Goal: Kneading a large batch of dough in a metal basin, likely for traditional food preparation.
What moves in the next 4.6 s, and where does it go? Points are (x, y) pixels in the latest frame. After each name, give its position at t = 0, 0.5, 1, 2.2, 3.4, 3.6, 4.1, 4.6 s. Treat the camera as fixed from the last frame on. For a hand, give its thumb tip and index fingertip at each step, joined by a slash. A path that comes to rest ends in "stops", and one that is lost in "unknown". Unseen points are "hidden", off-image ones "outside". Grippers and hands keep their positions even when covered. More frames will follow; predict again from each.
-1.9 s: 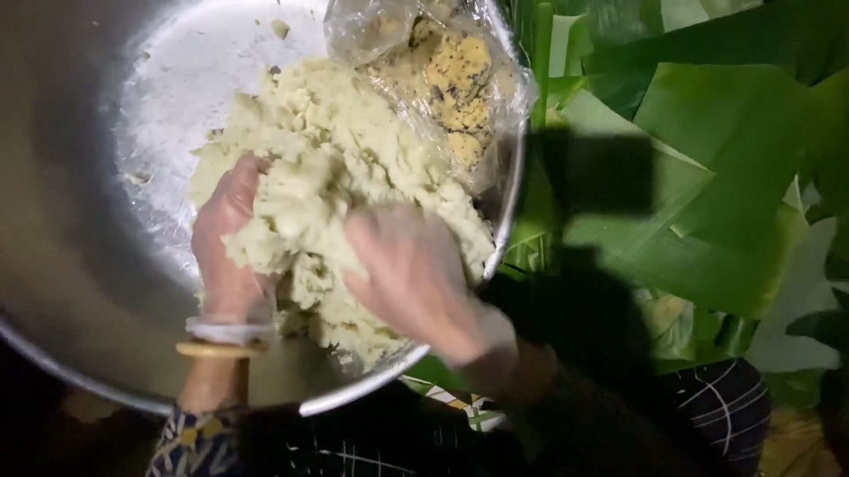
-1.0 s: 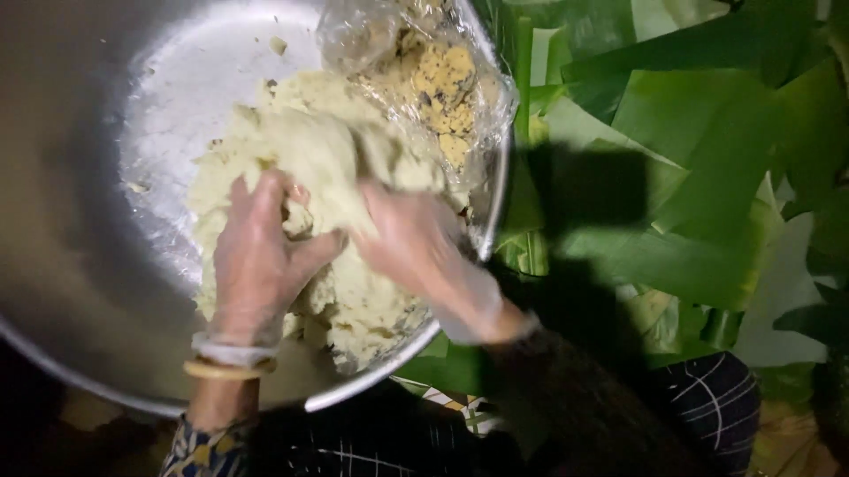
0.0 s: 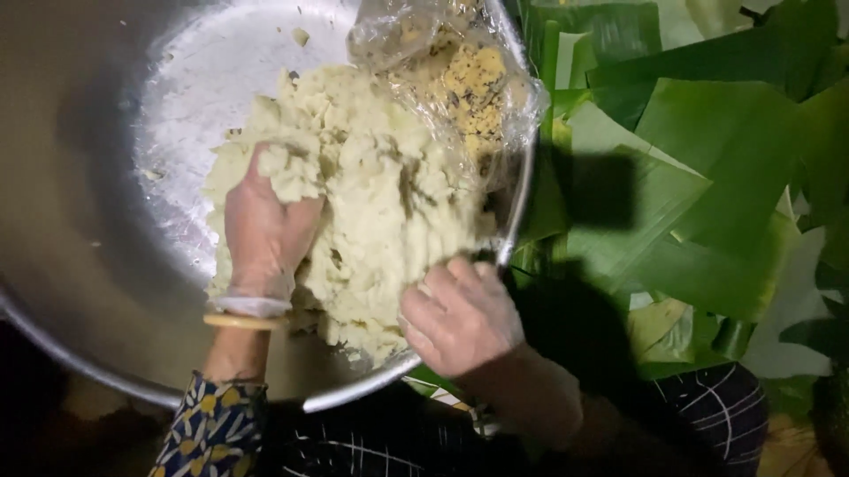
left hand: (316, 210)/(306, 168) (355, 267)/(329, 170) (363, 247)/(323, 149) (345, 216)/(351, 203) (359, 265)/(362, 227) (367, 261)/(362, 224) (368, 253)/(363, 233) (362, 275)/(377, 266)
right hand: (403, 317)/(409, 301) (370, 247)/(382, 213) (442, 264)/(389, 187) (343, 250)/(340, 214) (373, 246)/(368, 231) (398, 239)/(369, 222) (365, 271)/(387, 267) (361, 269)/(356, 233)

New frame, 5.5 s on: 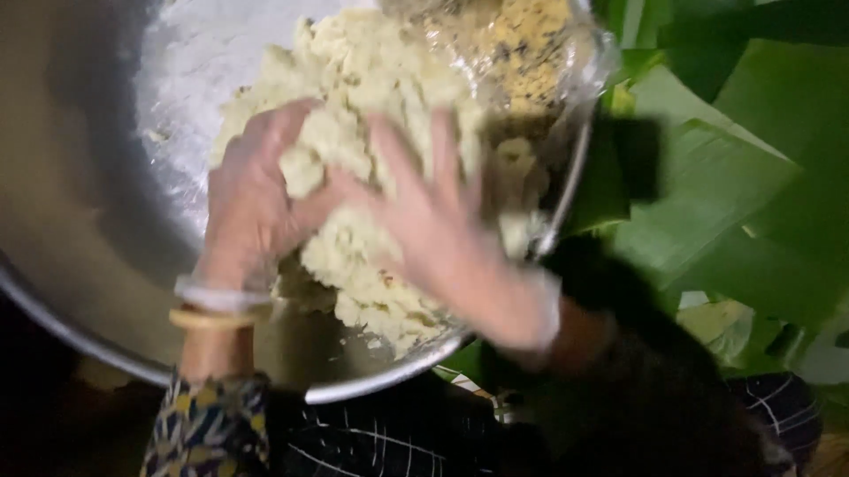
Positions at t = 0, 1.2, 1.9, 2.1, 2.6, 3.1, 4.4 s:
pale yellow dough: (371, 179) (376, 181) (391, 178) (393, 190) (365, 201) (369, 190) (386, 199)
left hand: (362, 176)/(323, 105) (447, 191)/(432, 88) (378, 111)/(362, 107) (419, 47)/(383, 3) (377, 254)/(388, 216) (360, 25)/outside (353, 148)/(357, 116)
right hand: (371, 240)/(334, 157) (449, 237)/(434, 239) (402, 256)/(433, 150) (436, 225)/(442, 210) (452, 214)/(438, 164) (455, 288)/(430, 193) (417, 274)/(407, 196)

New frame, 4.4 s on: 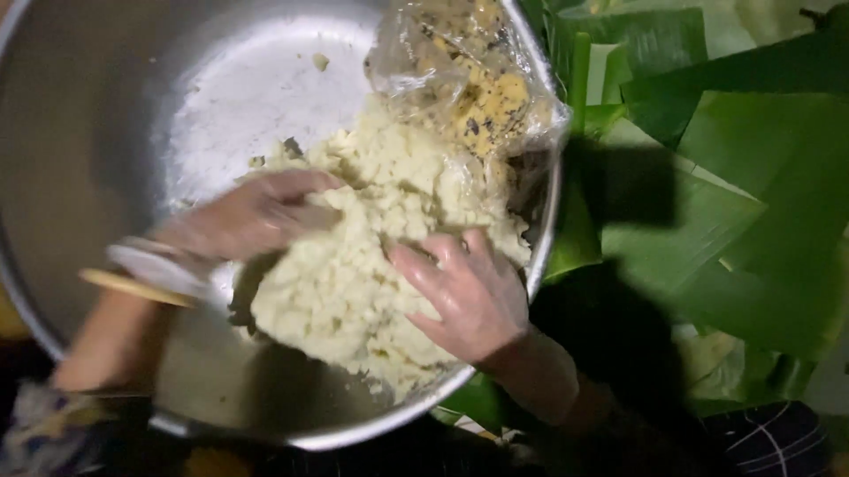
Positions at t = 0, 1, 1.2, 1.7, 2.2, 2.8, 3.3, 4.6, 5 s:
left hand: (345, 217)/(351, 185) (323, 267)/(326, 220) (397, 350)/(354, 268) (332, 246)/(346, 189) (378, 264)/(364, 224) (380, 235)/(376, 201) (379, 265)/(370, 219) (382, 281)/(367, 205) (354, 247)/(323, 201)
right hand: (412, 319)/(397, 250) (416, 288)/(416, 253) (426, 281)/(421, 249) (467, 298)/(439, 255) (457, 305)/(447, 250) (402, 289)/(403, 259) (369, 311)/(357, 229) (439, 346)/(432, 292) (366, 259)/(378, 241)

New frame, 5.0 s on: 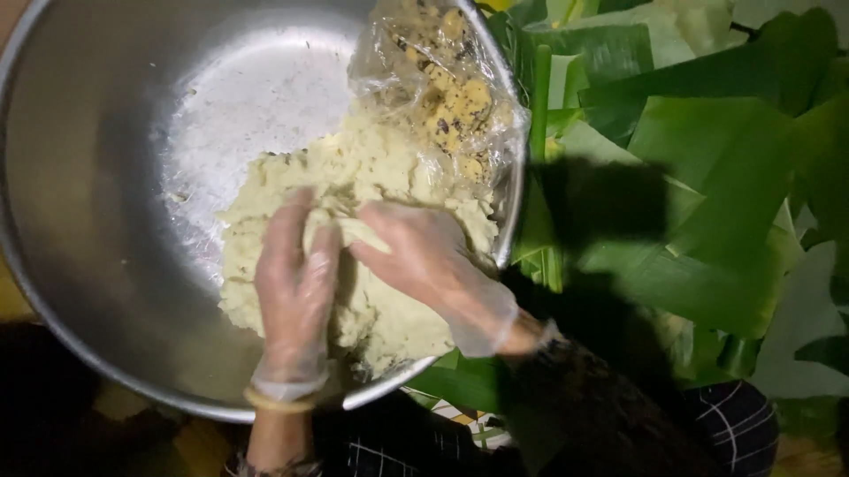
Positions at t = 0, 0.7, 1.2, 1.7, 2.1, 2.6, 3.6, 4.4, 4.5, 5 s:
left hand: (332, 218)/(307, 185) (348, 224)/(324, 183) (342, 227)/(328, 192) (342, 215)/(333, 189) (329, 216)/(329, 193) (350, 243)/(320, 197) (396, 241)/(368, 182) (411, 230)/(348, 169) (410, 232)/(358, 170) (375, 268)/(366, 205)
right hand: (348, 242)/(360, 227) (441, 269)/(402, 215) (404, 235)/(385, 167) (399, 324)/(385, 236) (394, 280)/(390, 242) (381, 252)/(356, 169) (427, 283)/(424, 224) (424, 260)/(404, 205) (441, 262)/(427, 210) (397, 310)/(360, 220)

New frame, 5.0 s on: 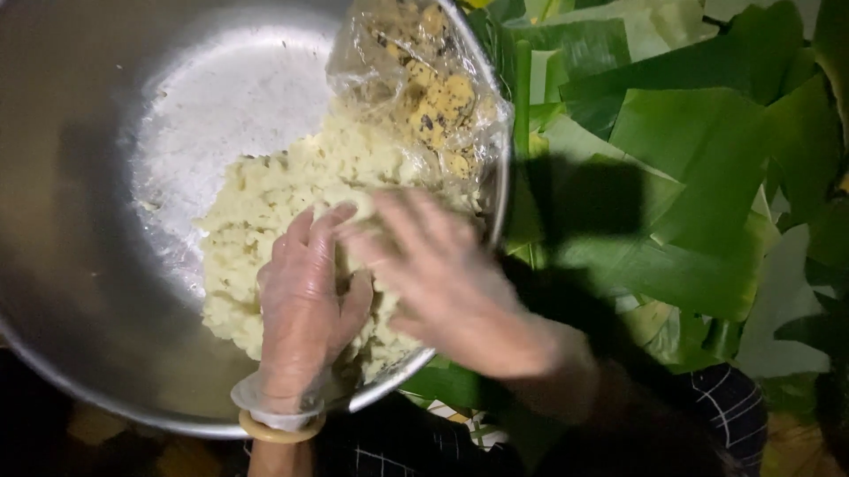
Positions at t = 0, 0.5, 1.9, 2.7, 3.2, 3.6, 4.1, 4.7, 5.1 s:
left hand: (361, 273)/(350, 208) (315, 245)/(303, 213) (360, 344)/(311, 253) (261, 230)/(278, 186) (286, 294)/(321, 178) (307, 209)/(300, 194) (383, 168)/(334, 119) (318, 200)/(303, 183) (339, 252)/(351, 200)
right hand: (385, 314)/(344, 224) (414, 293)/(409, 277) (378, 168)/(379, 151) (338, 224)/(293, 192) (379, 288)/(369, 270) (357, 264)/(356, 192) (391, 254)/(400, 230) (368, 201)/(357, 192) (392, 326)/(399, 320)

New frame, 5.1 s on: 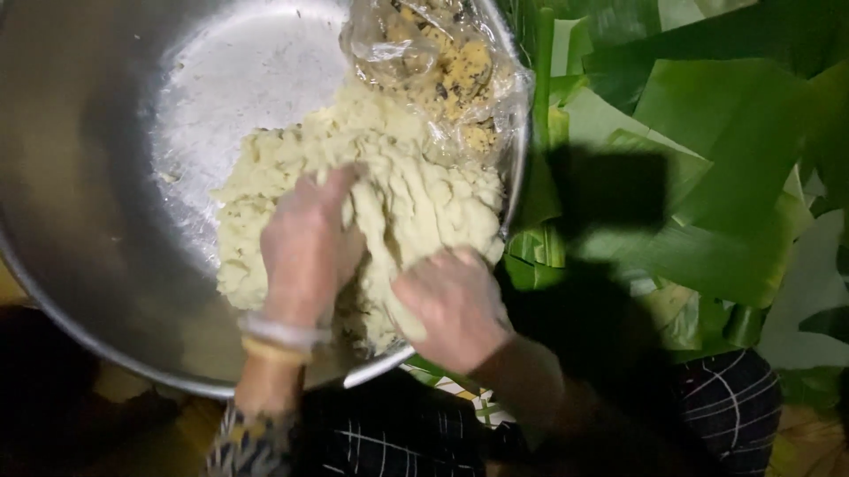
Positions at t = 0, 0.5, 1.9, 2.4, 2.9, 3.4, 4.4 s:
pale yellow dough: (359, 219) (346, 209) (336, 214) (352, 220) (352, 219) (364, 206) (347, 218)
left hand: (348, 228)/(360, 176) (391, 202)/(355, 163) (345, 196)/(332, 157) (330, 254)/(327, 227) (305, 171)/(318, 159) (286, 187)/(276, 150) (304, 210)/(301, 192)
right hand: (400, 302)/(408, 297) (379, 173)/(366, 124) (411, 225)/(389, 160) (371, 244)/(415, 204) (384, 297)/(371, 223) (382, 276)/(377, 219) (373, 242)/(387, 228)

